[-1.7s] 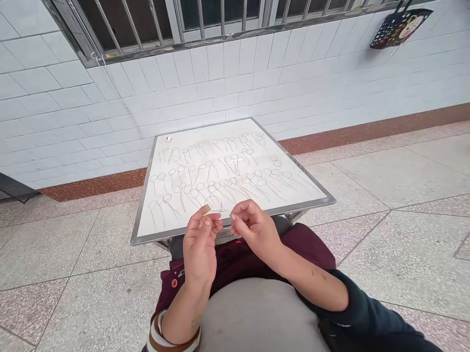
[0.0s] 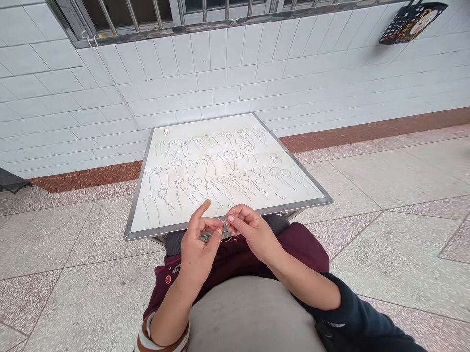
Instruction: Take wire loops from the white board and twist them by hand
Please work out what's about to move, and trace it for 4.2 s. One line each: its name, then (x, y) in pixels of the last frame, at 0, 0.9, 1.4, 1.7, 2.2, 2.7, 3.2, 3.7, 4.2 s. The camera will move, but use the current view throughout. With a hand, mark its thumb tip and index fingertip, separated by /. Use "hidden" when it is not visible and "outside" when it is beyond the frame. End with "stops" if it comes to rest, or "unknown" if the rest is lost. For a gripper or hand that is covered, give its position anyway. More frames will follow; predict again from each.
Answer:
thin wire loop: (225, 230) (219, 225) (211, 221) (212, 223) (212, 215) (224, 217) (231, 226) (236, 227) (235, 231)
left hand: (221, 228)/(208, 202) (216, 223)/(208, 208) (204, 226)/(201, 205) (198, 230)/(208, 209) (207, 217)/(203, 187) (218, 211)/(206, 199) (231, 225)/(212, 201) (233, 225)/(218, 205) (235, 229)/(218, 205)
right hand: (228, 216)/(227, 218) (223, 221)/(221, 222) (229, 228)/(215, 221) (238, 230)/(221, 227) (230, 220)/(223, 218) (228, 223)/(223, 221) (234, 218)/(228, 214) (237, 216)/(233, 214) (233, 222)/(223, 213)

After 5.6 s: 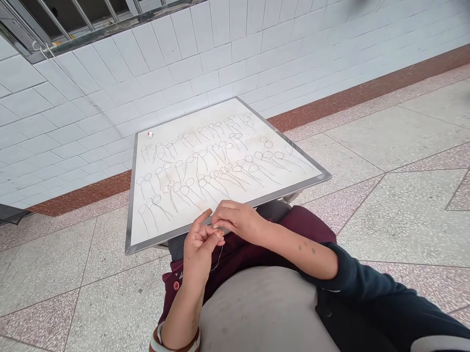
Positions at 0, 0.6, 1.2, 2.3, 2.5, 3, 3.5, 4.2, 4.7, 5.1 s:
thin wire loop: (220, 232) (218, 231) (218, 234) (213, 230) (207, 230) (202, 228) (192, 226) (174, 226) (180, 223) (183, 203)
left hand: (223, 229)/(211, 210) (219, 231)/(209, 212) (219, 234)/(209, 214) (212, 231)/(196, 213) (203, 227)/(186, 214) (199, 226)/(183, 214) (191, 225)/(175, 215) (172, 225)/(152, 215) (175, 219)/(156, 209) (182, 202)/(156, 188)
right hand: (217, 223)/(215, 227) (215, 220)/(213, 224) (216, 220)/(214, 226) (219, 218)/(215, 221) (212, 233)/(211, 230) (211, 235)/(203, 235) (210, 238)/(206, 240) (206, 250)/(206, 256) (223, 253)/(221, 261) (233, 230)/(227, 225)

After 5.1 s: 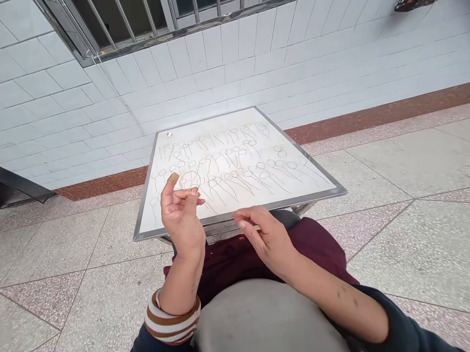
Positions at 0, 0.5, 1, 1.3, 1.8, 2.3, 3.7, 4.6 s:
thin wire loop: (196, 192) (215, 202) (219, 205) (222, 207) (229, 208) (233, 210) (247, 218) (243, 225)
left hand: (196, 190)/(175, 175) (217, 201)/(197, 186) (221, 205)/(202, 190) (222, 207)/(203, 193) (231, 209)/(212, 194) (235, 210)/(217, 195) (246, 221)/(230, 202) (243, 223)/(237, 204)
right hand: (239, 223)/(234, 219) (238, 225)/(230, 227) (238, 230)/(228, 230) (239, 230)/(230, 232) (239, 227)/(232, 223) (242, 224)/(232, 220) (245, 215)/(243, 215) (243, 216)/(243, 220)

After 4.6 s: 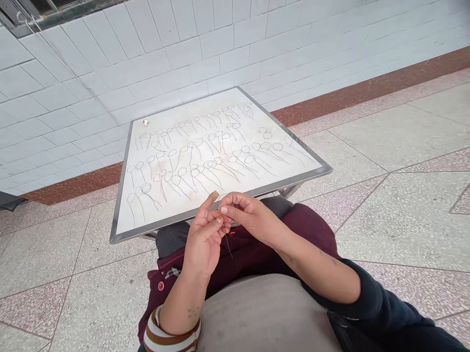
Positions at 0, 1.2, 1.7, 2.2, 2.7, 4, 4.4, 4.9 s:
thin wire loop: (222, 218) (222, 219) (224, 218) (222, 222) (221, 222) (209, 222) (186, 220) (160, 220)
left hand: (222, 216)/(216, 195) (224, 223)/(220, 199) (227, 234)/(224, 214) (222, 223)/(212, 204) (215, 218)/(216, 205) (205, 217)/(190, 199) (185, 216)/(166, 199) (162, 218)/(140, 203)
right hand: (221, 208)/(222, 212) (219, 208)/(220, 213) (221, 207)/(222, 211) (221, 212)/(218, 211) (222, 218)/(218, 210) (215, 225)/(216, 233) (216, 235)/(218, 243) (224, 230)/(223, 236)

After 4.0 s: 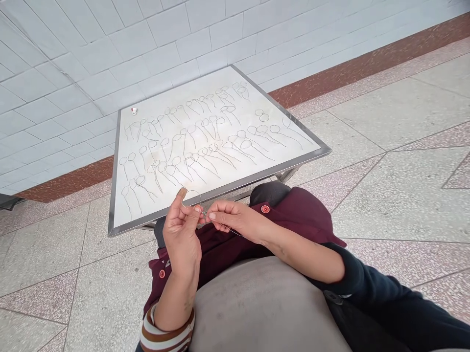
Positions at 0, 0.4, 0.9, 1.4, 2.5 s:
thin wire loop: (203, 211) (179, 211) (150, 213) (166, 213) (183, 205)
left hand: (198, 206)/(183, 189) (178, 206)/(157, 190) (154, 210)/(129, 196) (170, 209)/(146, 195) (181, 199)/(168, 187)
right hand: (209, 214)/(211, 222) (211, 223)/(213, 230) (219, 218)/(218, 224) (214, 226)/(210, 233) (215, 220)/(209, 223)

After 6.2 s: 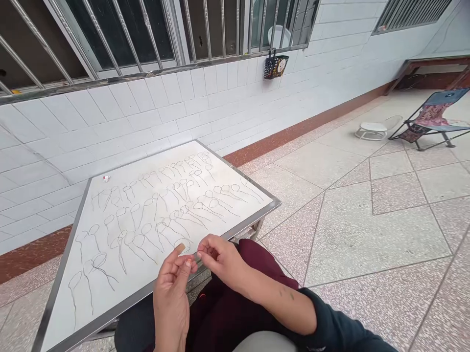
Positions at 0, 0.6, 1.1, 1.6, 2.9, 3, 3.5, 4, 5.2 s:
thin wire loop: (192, 252) (152, 312) (136, 341) (147, 326) (130, 338) (130, 337) (149, 317) (153, 316) (153, 330)
left hand: (189, 256)/(181, 245) (179, 283)/(173, 263) (180, 281)/(174, 266) (184, 279)/(175, 262) (181, 282)/(169, 256) (181, 283)/(166, 258) (182, 281)/(173, 262) (183, 279)/(180, 261) (190, 287)/(177, 265)
right hand: (200, 256)/(199, 256) (194, 269)/(192, 269) (194, 279)/(191, 280) (195, 279)/(194, 280) (191, 261)/(194, 266) (192, 262)/(195, 264) (192, 274)/(194, 277) (191, 278)/(193, 283) (197, 279)/(197, 286)

